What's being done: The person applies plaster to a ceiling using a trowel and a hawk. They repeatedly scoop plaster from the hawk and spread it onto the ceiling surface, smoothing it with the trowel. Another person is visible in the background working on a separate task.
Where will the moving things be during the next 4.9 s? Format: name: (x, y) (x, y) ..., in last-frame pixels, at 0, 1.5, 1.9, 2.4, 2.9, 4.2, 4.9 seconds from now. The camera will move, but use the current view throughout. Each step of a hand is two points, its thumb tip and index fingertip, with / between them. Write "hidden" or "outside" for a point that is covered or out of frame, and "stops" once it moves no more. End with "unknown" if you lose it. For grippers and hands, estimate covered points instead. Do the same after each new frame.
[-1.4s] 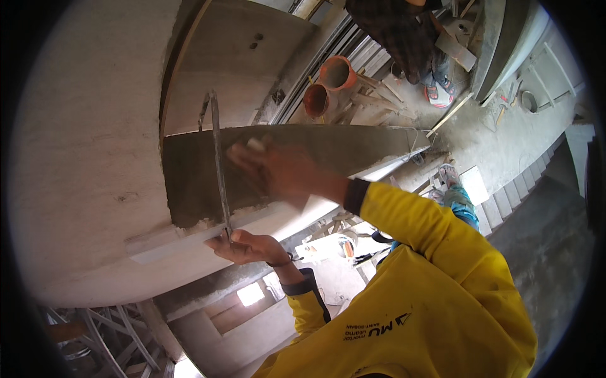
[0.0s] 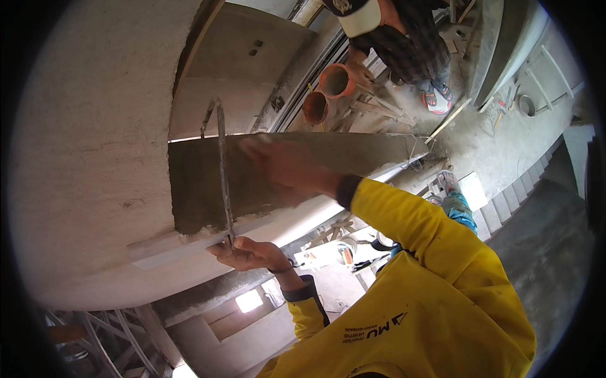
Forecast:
wooden plastering float: (275, 170) (330, 184) (339, 170) (324, 172) (340, 170) (318, 193) (302, 194)
left hand: (234, 240)/(207, 242) (232, 241)/(221, 236) (232, 241)/(208, 241) (231, 242)/(217, 238) (233, 241)/(221, 235) (233, 240)/(206, 240) (232, 240)/(207, 240)
right hand: (267, 159)/(253, 145) (321, 166)/(309, 151) (328, 160)/(318, 145) (319, 159)/(307, 144) (327, 160)/(314, 143) (322, 196)/(299, 185) (301, 203)/(278, 190)

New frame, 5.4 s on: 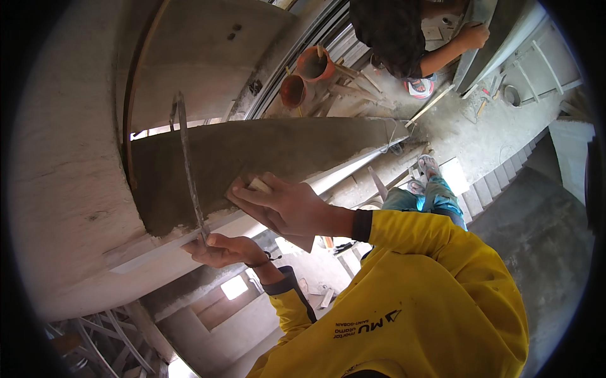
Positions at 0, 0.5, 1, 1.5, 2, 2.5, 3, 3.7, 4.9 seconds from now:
wooden plastering float: (270, 212) (245, 207) (267, 194) (277, 200) (306, 199) (323, 197) (309, 200) (283, 206) (256, 207)
left hand: (205, 241)/(194, 233) (203, 239)/(182, 237) (202, 239)/(195, 234) (206, 241)/(195, 237) (206, 241)/(186, 238) (207, 242)/(195, 235) (209, 239)/(192, 232) (209, 236)/(199, 229) (212, 231)/(200, 227)
right hand: (273, 210)/(247, 194) (245, 210)/(219, 186) (267, 195)/(245, 176) (284, 204)/(260, 183) (300, 200)/(279, 173) (316, 199)/(297, 171) (296, 198)/(273, 180) (283, 200)/(255, 180) (257, 196)/(227, 174)

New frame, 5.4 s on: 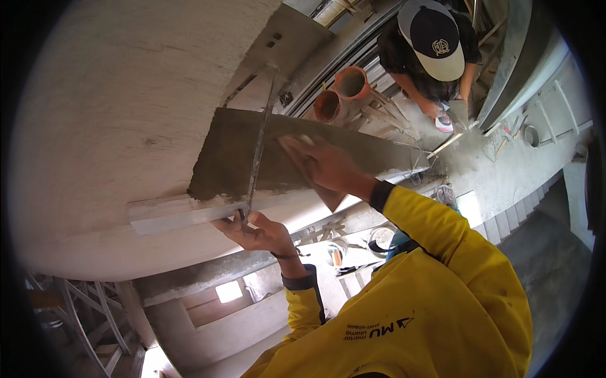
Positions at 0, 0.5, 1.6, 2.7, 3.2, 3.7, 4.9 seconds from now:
wooden plastering float: (313, 172) (300, 198) (279, 196) (248, 186) (244, 155) (232, 151) (238, 174)
left hand: (247, 215)/(224, 211) (248, 214)/(234, 212) (248, 221)/(227, 214) (246, 218)/(234, 212) (242, 219)/(210, 217) (243, 220)/(223, 213) (243, 220)/(210, 219)
right hand: (306, 174)/(285, 144) (301, 184)/(276, 158) (275, 191)/(245, 171) (246, 182)/(217, 163) (237, 155)/(213, 130) (226, 140)/(207, 114) (235, 173)/(204, 161)

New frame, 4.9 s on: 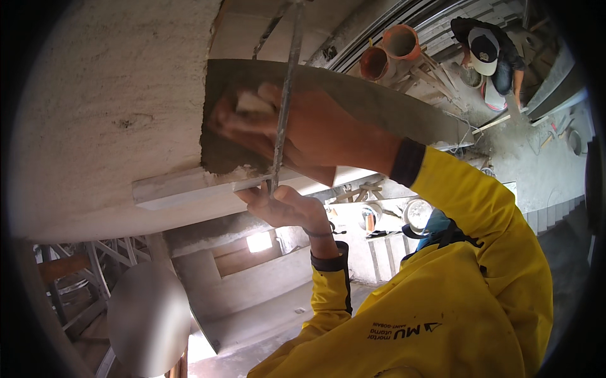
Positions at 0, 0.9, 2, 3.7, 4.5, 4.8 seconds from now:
wooden plastering float: (268, 137) (305, 151) (337, 142) (495, 231) (496, 209) (498, 218)
left hand: (272, 189)/(236, 184) (277, 190)/(261, 183) (264, 187)/(254, 179) unknown
right hand: (266, 135)/(227, 123) (306, 170)/(271, 160) (331, 132)/(321, 100) (497, 221)/(498, 224) (496, 201)/(495, 203) (505, 223)/(503, 214)

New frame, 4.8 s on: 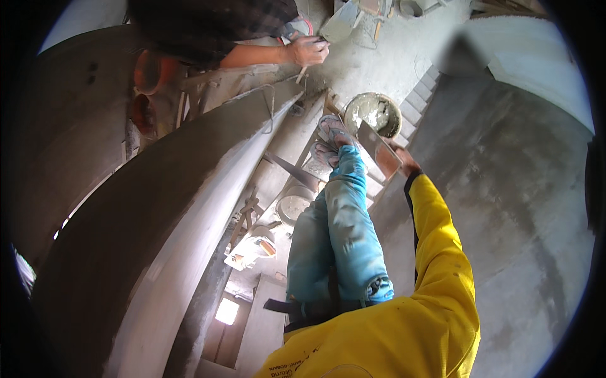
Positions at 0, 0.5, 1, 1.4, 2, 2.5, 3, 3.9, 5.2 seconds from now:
wooden plastering float: (379, 150) (279, 228) (77, 336) (86, 351) (94, 354) (93, 356) (87, 351) hidden hidden
right hand: (391, 148)/(381, 140) (275, 234)/(264, 198) unknown

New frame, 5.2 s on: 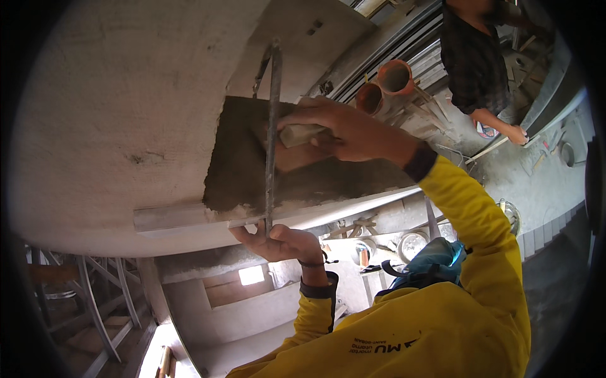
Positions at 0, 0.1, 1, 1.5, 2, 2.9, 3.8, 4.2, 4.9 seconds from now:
wooden plastering float: (298, 144) (300, 161) (490, 261) (490, 237) (497, 240) (377, 203) (339, 190) (333, 190) (361, 164)
left hand: (267, 230)/(239, 219) (266, 233)/(233, 222) (215, 223)/(202, 225) unknown
right hand: (317, 148)/(280, 129) (319, 160)/(284, 142) (492, 257)/(498, 254) (492, 226)/(493, 231) (501, 242)/(499, 237) (383, 211)/(374, 184) (347, 198)/(327, 169) (342, 201)/(323, 173) (364, 173)/(350, 146)

